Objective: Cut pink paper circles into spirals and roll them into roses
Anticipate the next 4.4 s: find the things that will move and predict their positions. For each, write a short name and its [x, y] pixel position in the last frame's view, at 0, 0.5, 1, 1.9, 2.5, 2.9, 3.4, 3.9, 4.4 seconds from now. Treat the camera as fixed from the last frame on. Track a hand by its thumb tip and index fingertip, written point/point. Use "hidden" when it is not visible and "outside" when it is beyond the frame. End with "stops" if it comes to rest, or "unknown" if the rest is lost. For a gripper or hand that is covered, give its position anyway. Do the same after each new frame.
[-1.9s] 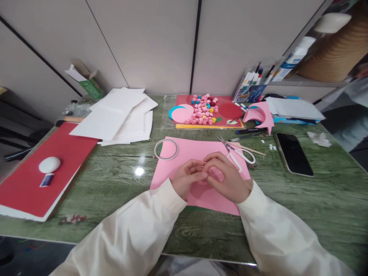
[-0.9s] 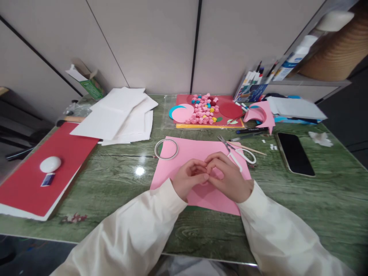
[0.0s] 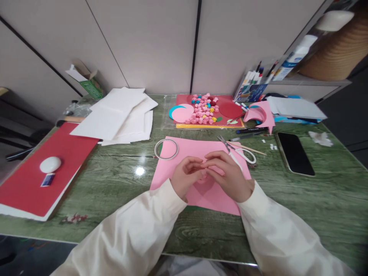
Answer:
right hand: [208, 169]/[203, 167] [207, 173]/[209, 175] [207, 172]/[202, 169] [207, 175]/[210, 176] [207, 172]/[202, 169] [208, 171]/[205, 169] [207, 173]/[206, 172] [207, 171]/[200, 169] [206, 174]/[209, 175]

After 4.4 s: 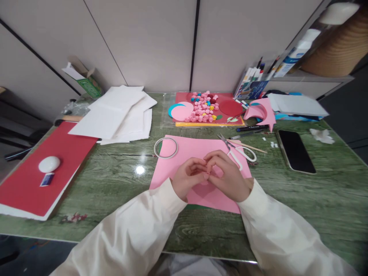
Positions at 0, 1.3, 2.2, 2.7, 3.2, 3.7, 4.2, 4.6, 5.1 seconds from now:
left hand: [210, 175]/[206, 166] [209, 174]/[204, 164] [206, 170]/[201, 161] [210, 176]/[204, 165] [205, 171]/[199, 161] [209, 174]/[203, 164] [208, 173]/[202, 163] [207, 172]/[201, 161] [210, 175]/[204, 164]
right hand: [206, 173]/[209, 174] [205, 172]/[207, 172] [208, 169]/[203, 168] [206, 172]/[209, 174] [207, 170]/[198, 166] [208, 170]/[205, 170] [207, 171]/[204, 171] [208, 168]/[201, 167] [206, 172]/[209, 173]

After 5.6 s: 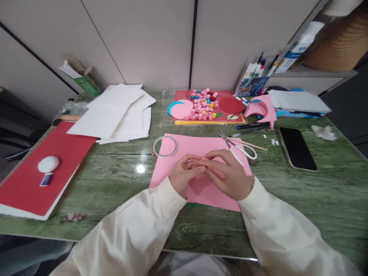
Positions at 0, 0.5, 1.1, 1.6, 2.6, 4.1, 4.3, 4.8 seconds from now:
right hand: [209, 169]/[199, 163] [207, 168]/[206, 168] [208, 169]/[204, 166] [207, 168]/[200, 165] [206, 169]/[202, 166] [207, 170]/[198, 168] [206, 168]/[200, 167] [207, 171]/[210, 171]

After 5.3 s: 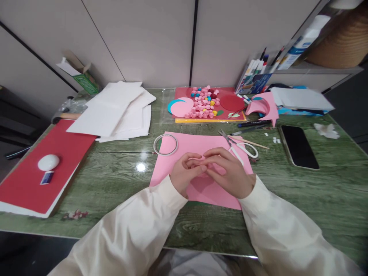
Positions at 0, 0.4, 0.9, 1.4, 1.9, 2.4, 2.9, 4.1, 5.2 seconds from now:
left hand: [207, 168]/[200, 158] [207, 168]/[202, 158] [211, 173]/[205, 162] [206, 167]/[201, 158] [210, 171]/[204, 159] [211, 172]/[203, 161] [208, 169]/[201, 159] [207, 165]/[197, 155] [206, 167]/[198, 157]
right hand: [207, 167]/[201, 164] [207, 166]/[203, 165] [207, 170]/[211, 171] [208, 168]/[197, 163] [208, 167]/[208, 167] [207, 170]/[208, 170] [207, 168]/[200, 166] [209, 165]/[198, 160] [209, 166]/[198, 163]

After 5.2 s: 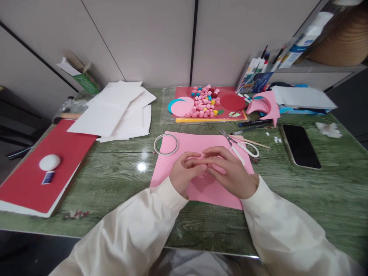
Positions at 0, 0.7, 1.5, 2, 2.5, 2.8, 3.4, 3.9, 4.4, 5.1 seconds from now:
left hand: [206, 167]/[199, 157] [210, 170]/[202, 160] [208, 172]/[203, 161] [208, 169]/[203, 159] [212, 172]/[205, 161] [208, 170]/[202, 159] [211, 171]/[204, 159] [208, 170]/[201, 158] [209, 169]/[202, 158] [211, 172]/[203, 161]
right hand: [209, 166]/[199, 163] [209, 166]/[206, 166] [208, 170]/[199, 168] [209, 168]/[203, 167] [208, 171]/[210, 171] [207, 170]/[201, 166] [208, 169]/[210, 169] [209, 169]/[206, 166] [209, 168]/[200, 164] [208, 169]/[208, 169]

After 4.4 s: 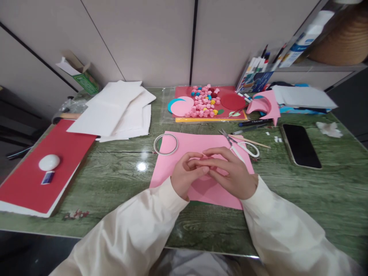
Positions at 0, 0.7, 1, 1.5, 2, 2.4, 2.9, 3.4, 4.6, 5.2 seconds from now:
right hand: [209, 167]/[200, 164] [208, 169]/[208, 169] [208, 169]/[200, 165] [208, 167]/[205, 166] [207, 169]/[202, 165] [208, 168]/[202, 165] [209, 169]/[204, 165] [211, 175]/[202, 169] [210, 172]/[202, 166] [209, 168]/[199, 165]

